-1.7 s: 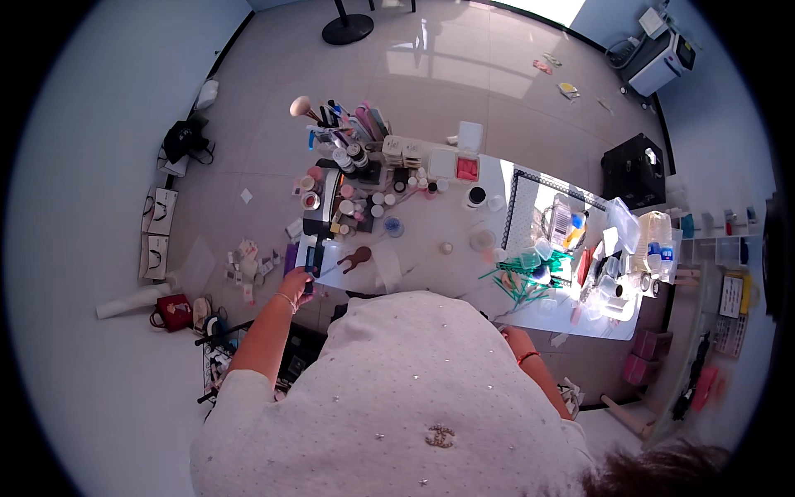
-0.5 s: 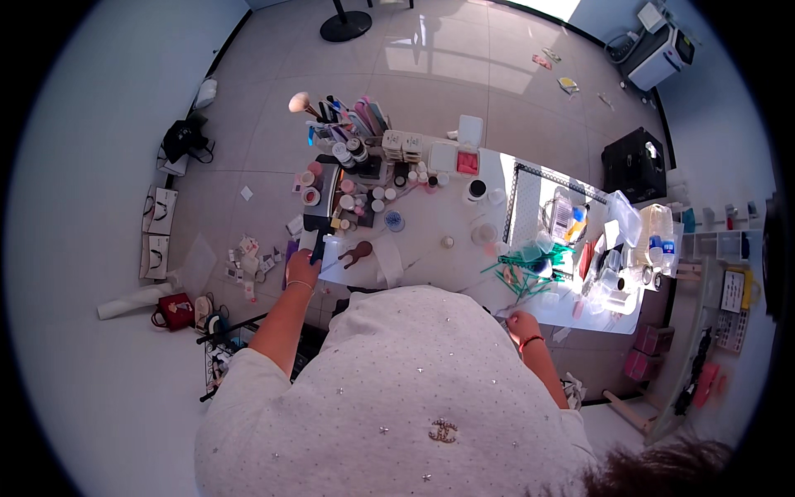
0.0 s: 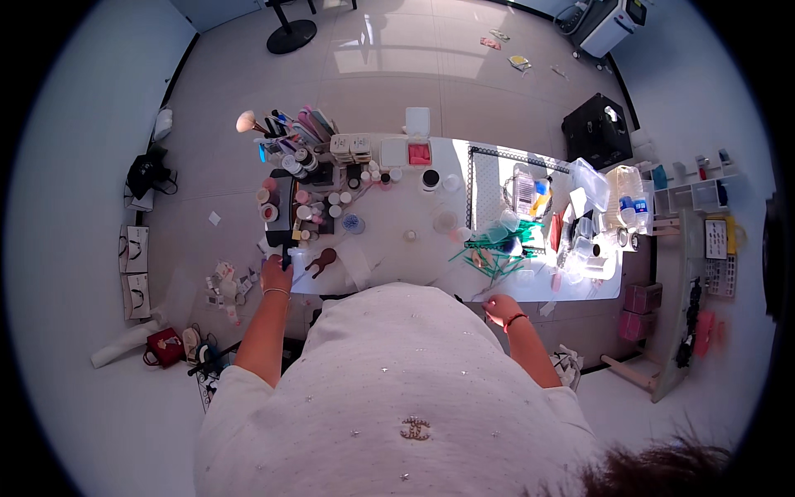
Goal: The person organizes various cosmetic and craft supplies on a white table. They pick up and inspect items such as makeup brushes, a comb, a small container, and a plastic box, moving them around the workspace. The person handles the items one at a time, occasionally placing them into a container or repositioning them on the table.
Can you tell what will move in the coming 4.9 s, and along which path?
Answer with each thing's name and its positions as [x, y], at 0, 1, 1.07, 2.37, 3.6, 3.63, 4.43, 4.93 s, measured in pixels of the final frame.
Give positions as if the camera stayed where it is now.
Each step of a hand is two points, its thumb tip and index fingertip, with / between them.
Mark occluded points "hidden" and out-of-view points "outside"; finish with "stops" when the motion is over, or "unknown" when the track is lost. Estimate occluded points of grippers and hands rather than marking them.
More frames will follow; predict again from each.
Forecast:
yellow comb: [542, 203] [542, 203] [542, 203] [407, 231] [282, 266] stops
left hand: [290, 266]/[280, 259] [289, 264]/[279, 256] [289, 265]/[279, 256] [389, 255]/[396, 252] [287, 280]/[283, 279] stops
right hand: [483, 304]/[489, 310] [514, 276]/[522, 276] [519, 269]/[526, 271] [436, 270]/[427, 261] [469, 268]/[461, 261] [470, 269]/[462, 262] [465, 274]/[459, 266] [467, 274]/[460, 266]

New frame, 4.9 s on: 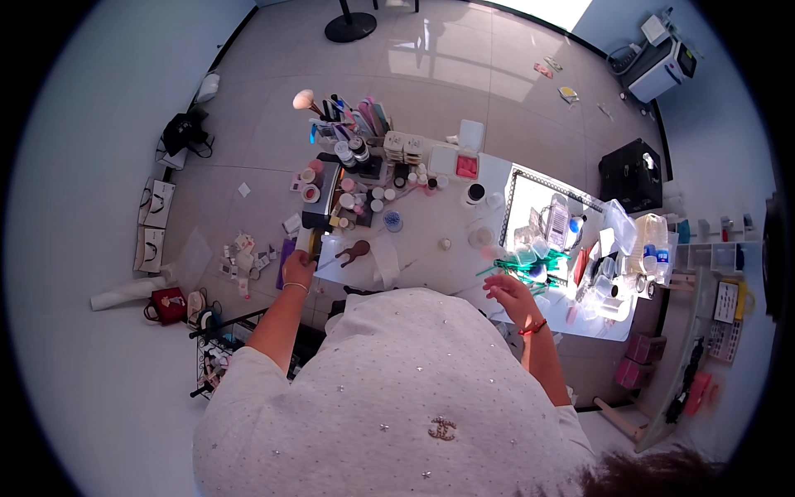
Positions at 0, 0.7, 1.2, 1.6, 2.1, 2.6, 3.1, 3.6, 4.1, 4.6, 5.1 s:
fluffy purple and white brush: [537, 271] [537, 271] [542, 272] [506, 262] [449, 269] [434, 266] [409, 255] [388, 258] [405, 258] stops
left hand: [314, 265]/[306, 258] [304, 251]/[295, 242] [343, 239]/[340, 227] [436, 281]/[433, 252] [444, 277]/[446, 254] [424, 267]/[426, 261] [405, 266]/[400, 257] [384, 268]/[395, 248] [318, 133]/[316, 129] [325, 132]/[317, 132] [326, 133]/[321, 131]
right hand: [493, 291]/[487, 282] [564, 294]/[568, 290] [539, 281]/[547, 273] [503, 278]/[515, 260] [498, 264]/[489, 226] [500, 280]/[477, 235] [436, 297]/[447, 243] [410, 283]/[429, 228] [417, 286]/[451, 251] [419, 286]/[448, 255] [421, 284]/[444, 256]

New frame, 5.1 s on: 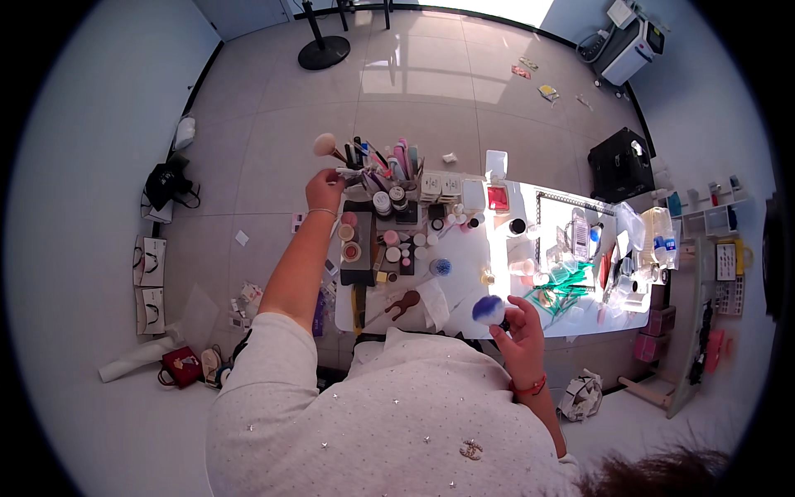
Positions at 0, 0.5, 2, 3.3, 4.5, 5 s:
small metal tool with square head: [350, 175] [346, 180] hidden [459, 296] stops
left hand: [343, 178]/[337, 176] [332, 189]/[329, 185] [486, 315]/[480, 287] [348, 182]/[345, 184] [409, 264]/[411, 256] [411, 320]/[414, 312]
right hand: [493, 331]/[509, 299] [489, 328]/[503, 299] [512, 319]/[520, 290] [562, 321]/[560, 316] [575, 282]/[581, 268] [580, 242]/[583, 220]

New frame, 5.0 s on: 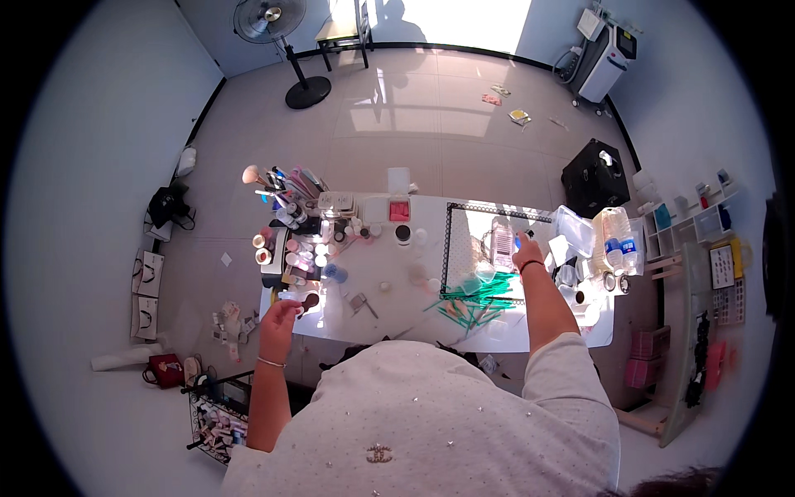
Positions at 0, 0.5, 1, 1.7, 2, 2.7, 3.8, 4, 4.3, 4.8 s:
blue brush with black base: [522, 240] [509, 237] [421, 300] [324, 272] hidden hidden [282, 206] stops
left hand: [293, 311]/[298, 305] [328, 319]/[329, 308] [430, 311]/[432, 285] [335, 276]/[334, 269] [262, 218]/[263, 218] [277, 210]/[279, 205] [280, 208]/[279, 206] stops
right hand: [517, 255]/[521, 233] [514, 239]/[514, 237] [435, 300]/[433, 291] [360, 290]/[361, 269] [410, 265]/[410, 256] [454, 308]/[453, 305] [455, 313]/[454, 310] stops

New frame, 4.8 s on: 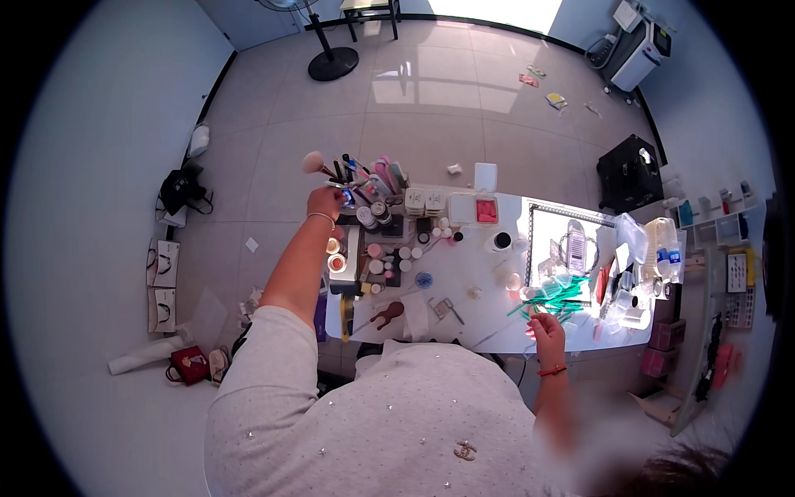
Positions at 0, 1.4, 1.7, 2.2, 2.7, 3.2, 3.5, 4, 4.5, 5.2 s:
left hand: [345, 199]/[340, 196] [341, 200]/[342, 197] [340, 201]/[341, 199] [332, 196]/[335, 189] [335, 213]/[341, 201] [334, 213]/[340, 206] [335, 216]/[339, 209] [337, 215]/[339, 209] [333, 213]/[343, 195] [327, 215]/[331, 191]
right hand: [534, 321]/[532, 317] [531, 320]/[529, 317] [530, 323]/[528, 320] [531, 323]/[528, 320] [529, 322]/[527, 318] [525, 322]/[524, 318] [523, 321]/[521, 318] [527, 323]/[524, 319] [523, 335]/[521, 332] [469, 328]/[473, 322]

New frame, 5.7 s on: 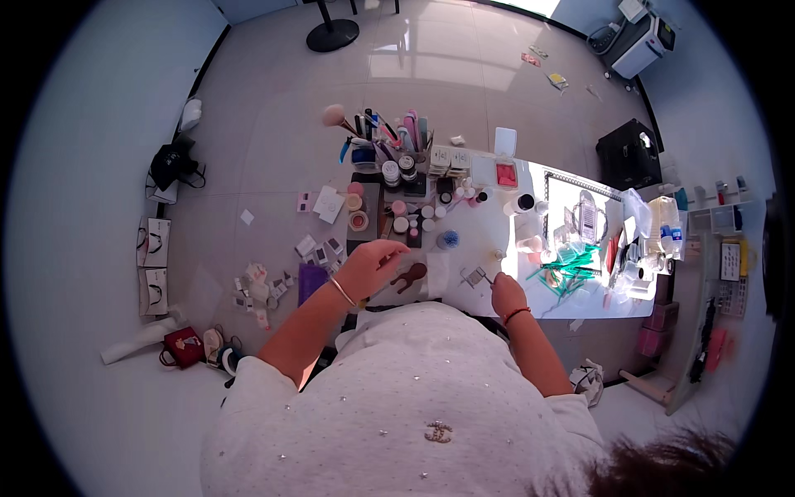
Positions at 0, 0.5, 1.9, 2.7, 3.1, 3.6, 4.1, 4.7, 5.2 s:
small metal tool with square head: [477, 276] [460, 266] hidden [356, 161] hidden hidden hidden hidden hidden
left hand: [398, 256]/[404, 248] [443, 288]/[445, 259] [348, 155]/[346, 153] [356, 173]/[350, 167] [337, 177]/[335, 172] [416, 263]/[421, 258] [438, 295]/[444, 283] [478, 268]/[479, 244] [483, 266]/[485, 243]
right hand: [493, 286]/[499, 285] [489, 279]/[489, 277] [503, 288]/[502, 274] [500, 291]/[499, 279] [513, 289]/[513, 283] [548, 295]/[549, 295] [574, 303]/[577, 301] [568, 300]/[582, 285] [576, 297]/[584, 285]

